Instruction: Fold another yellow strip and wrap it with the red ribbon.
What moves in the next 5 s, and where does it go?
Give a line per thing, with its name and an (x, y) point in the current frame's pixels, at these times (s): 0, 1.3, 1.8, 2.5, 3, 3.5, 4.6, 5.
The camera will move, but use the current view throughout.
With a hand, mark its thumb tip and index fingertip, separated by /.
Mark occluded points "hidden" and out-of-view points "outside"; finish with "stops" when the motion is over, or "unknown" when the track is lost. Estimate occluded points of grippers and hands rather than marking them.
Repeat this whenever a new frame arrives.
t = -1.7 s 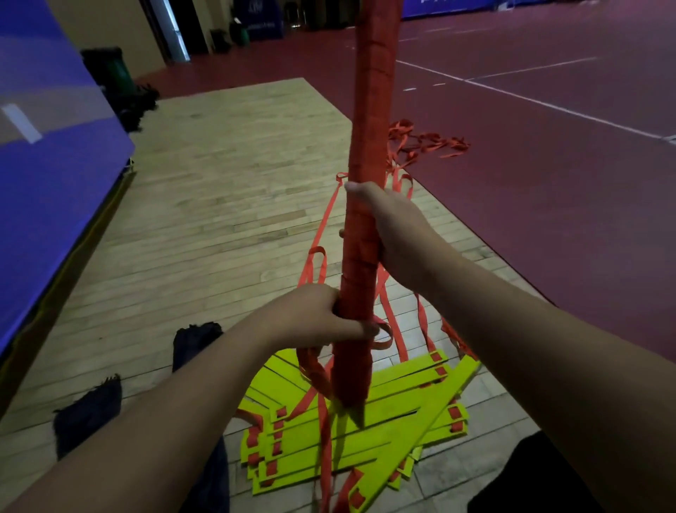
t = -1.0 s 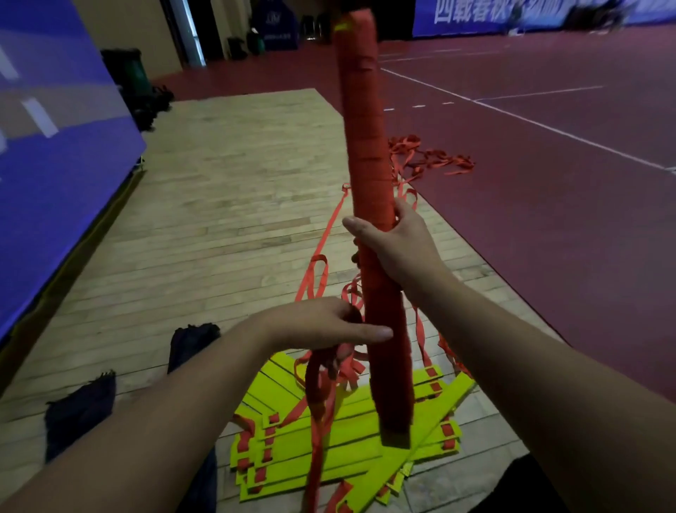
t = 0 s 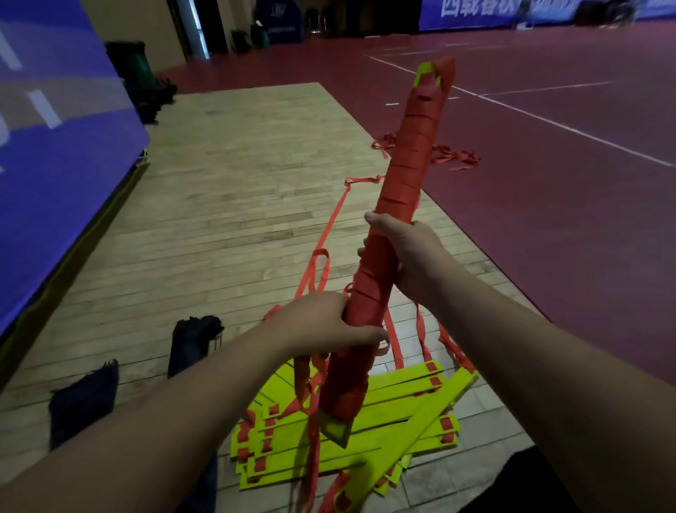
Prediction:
yellow strip bundle wrapped in red ribbon: (382, 249) (369, 243) (376, 241) (376, 250) (366, 272) (355, 243) (357, 272) (360, 269)
left hand: (387, 333)/(359, 331) (387, 321)/(379, 329) (340, 327)/(339, 335) (342, 328)/(337, 339) (376, 348)/(365, 326) (377, 328)/(349, 334) (370, 325)/(371, 324) (370, 334)/(345, 342)
right hand: (361, 217)/(370, 221) (354, 173)/(341, 199) (383, 173)/(351, 215) (348, 206)/(352, 216) (344, 199)/(338, 219) (321, 203)/(341, 214) (352, 186)/(332, 222) (339, 220)/(346, 222)

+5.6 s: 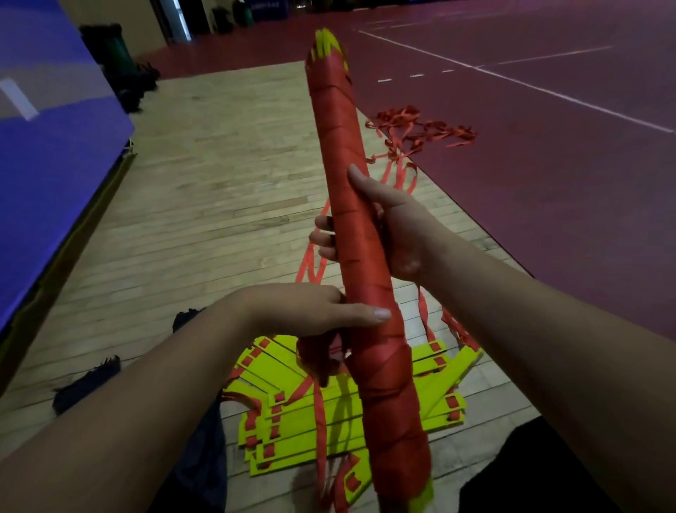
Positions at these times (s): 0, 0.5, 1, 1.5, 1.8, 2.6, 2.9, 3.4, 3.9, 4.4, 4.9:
yellow strip bundle wrapped in red ribbon: (363, 259) (347, 242) (357, 258) (347, 243) (349, 256) (370, 264) (354, 258) (366, 252) (384, 265) (344, 243) (359, 251)
left hand: (397, 317)/(359, 340) (375, 300)/(345, 315) (372, 315)/(346, 338) (363, 307)/(370, 305) (372, 319)/(362, 337) (375, 310)/(357, 348) (379, 297)/(358, 316) (379, 308)/(396, 311) (334, 287)/(323, 297) (366, 279)/(344, 284) (357, 277)/(349, 289)
right hand: (342, 173)/(323, 212) (350, 177)/(343, 200) (330, 198)/(328, 211) (342, 170)/(320, 205) (314, 202)/(312, 227) (336, 185)/(332, 210) (343, 181)/(336, 198) (340, 165)/(322, 202) (343, 186)/(345, 215) (345, 172)/(325, 215) (341, 180)/(327, 214)

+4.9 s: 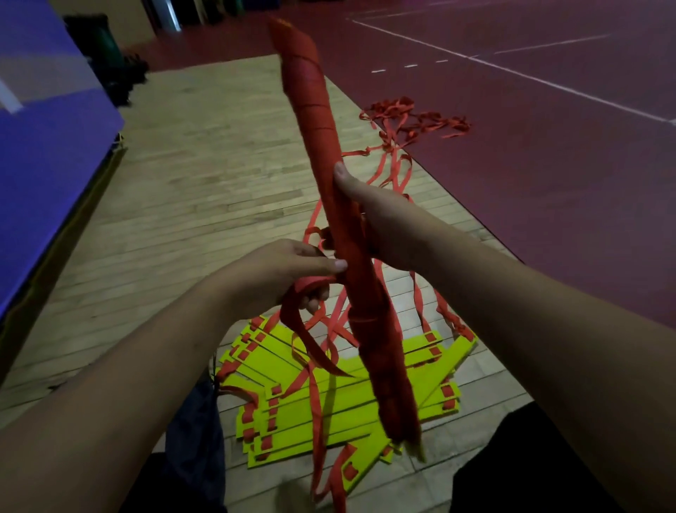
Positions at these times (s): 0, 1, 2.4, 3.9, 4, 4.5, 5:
yellow strip bundle wrapped in red ribbon: (351, 241) (357, 256) (367, 269) (356, 282) (343, 270) (289, 236) (283, 257)
left hand: (349, 268)/(342, 279) (372, 279)/(368, 290) (344, 304)/(357, 293) (378, 298)/(364, 304) (363, 278)/(357, 282) (305, 227)/(308, 244) (284, 224)/(291, 245)
right hand: (332, 169)/(319, 205) (335, 149)/(313, 203) (335, 169)/(341, 190) (329, 177)/(340, 206) (347, 170)/(339, 217) (305, 259)/(311, 275) (291, 244)/(303, 265)

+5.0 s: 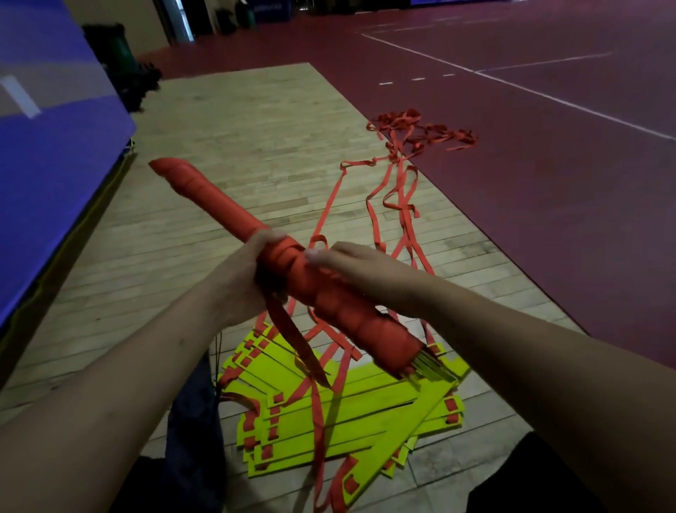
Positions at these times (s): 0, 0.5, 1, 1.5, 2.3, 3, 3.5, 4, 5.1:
yellow strip bundle wrapped in red ribbon: (293, 267) (304, 270) (289, 257) (304, 269) (311, 258) (304, 249) (314, 255) (311, 255) (306, 267)
left hand: (295, 234)/(300, 254) (291, 237)/(276, 269) (288, 222)/(297, 237) (305, 236)/(300, 279) (294, 226)/(281, 261) (291, 233)/(311, 247) (311, 222)/(304, 254) (293, 212)/(308, 237) (300, 229)/(301, 266)
right hand: (301, 254)/(312, 274) (294, 286)/(312, 293) (293, 240)/(296, 288) (294, 298)/(322, 287) (294, 274)/(316, 284) (295, 252)/(282, 287) (309, 290)/(326, 279) (295, 270)/(300, 279) (290, 284)/(318, 275)

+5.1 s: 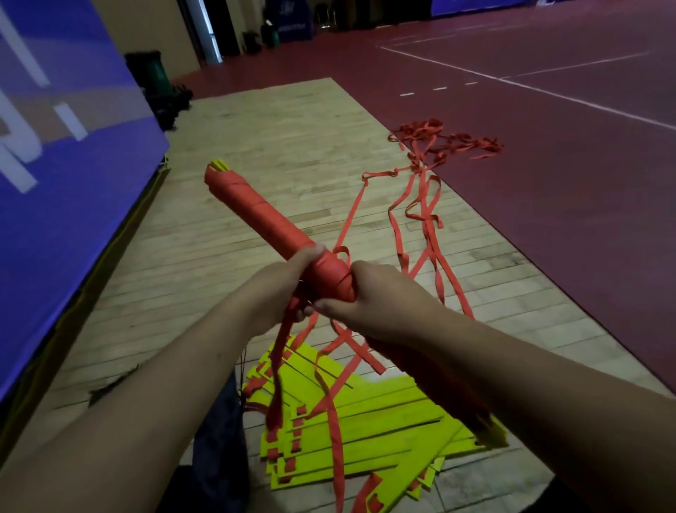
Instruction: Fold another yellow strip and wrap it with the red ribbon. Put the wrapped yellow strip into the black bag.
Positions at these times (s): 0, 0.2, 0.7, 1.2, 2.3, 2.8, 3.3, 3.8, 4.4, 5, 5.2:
yellow strip bundle wrapped in red ribbon: (333, 282) (332, 281) (339, 282) (330, 274) (351, 291) (343, 296) (290, 309) (219, 363) (234, 421) (213, 375) (238, 335)
black drawstring bag: hidden hidden hidden hidden hidden hidden outside outside outside (74, 400) (78, 348)
left hand: (327, 244)/(327, 280) (316, 233)/(324, 252) (325, 245)/(327, 279) (318, 237)/(323, 262) (327, 262)/(327, 288) (318, 253)/(333, 265) (273, 277)/(267, 283) (127, 364)/(131, 371) (178, 485)/(181, 467) (103, 340)/(100, 353) (119, 265)/(127, 273)
right hand: (317, 299)/(344, 290) (331, 248)/(330, 292) (319, 289)/(354, 303) (328, 249)/(319, 302) (331, 292)/(346, 295) (333, 233)/(348, 263) (263, 272)/(268, 303) (180, 335)/(209, 357) (201, 402)/(224, 415) (172, 349)/(204, 369) (198, 301)/(216, 330)

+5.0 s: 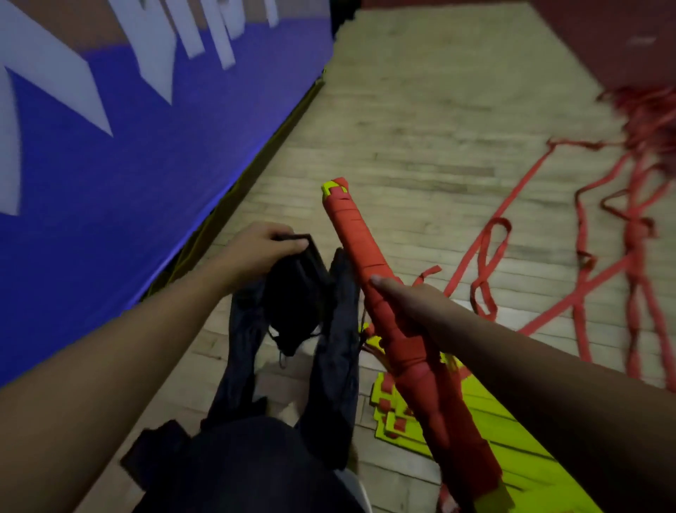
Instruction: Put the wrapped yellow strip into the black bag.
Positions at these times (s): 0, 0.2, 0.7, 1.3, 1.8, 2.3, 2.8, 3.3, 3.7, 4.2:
yellow strip bundle wrapped in red ribbon: (395, 320) (476, 296) outside outside outside outside outside outside outside outside
black drawstring bag: (293, 296) (394, 257) outside outside outside outside outside outside outside outside
left hand: (307, 241)/(298, 253) (393, 165)/(384, 178) outside outside (635, 228)/(641, 231) outside (640, 217)/(668, 228) (579, 232)/(594, 233) outside (644, 243)/(648, 257)
right hand: (367, 277)/(379, 308) (451, 240)/(440, 278) outside outside outside outside outside outside outside outside

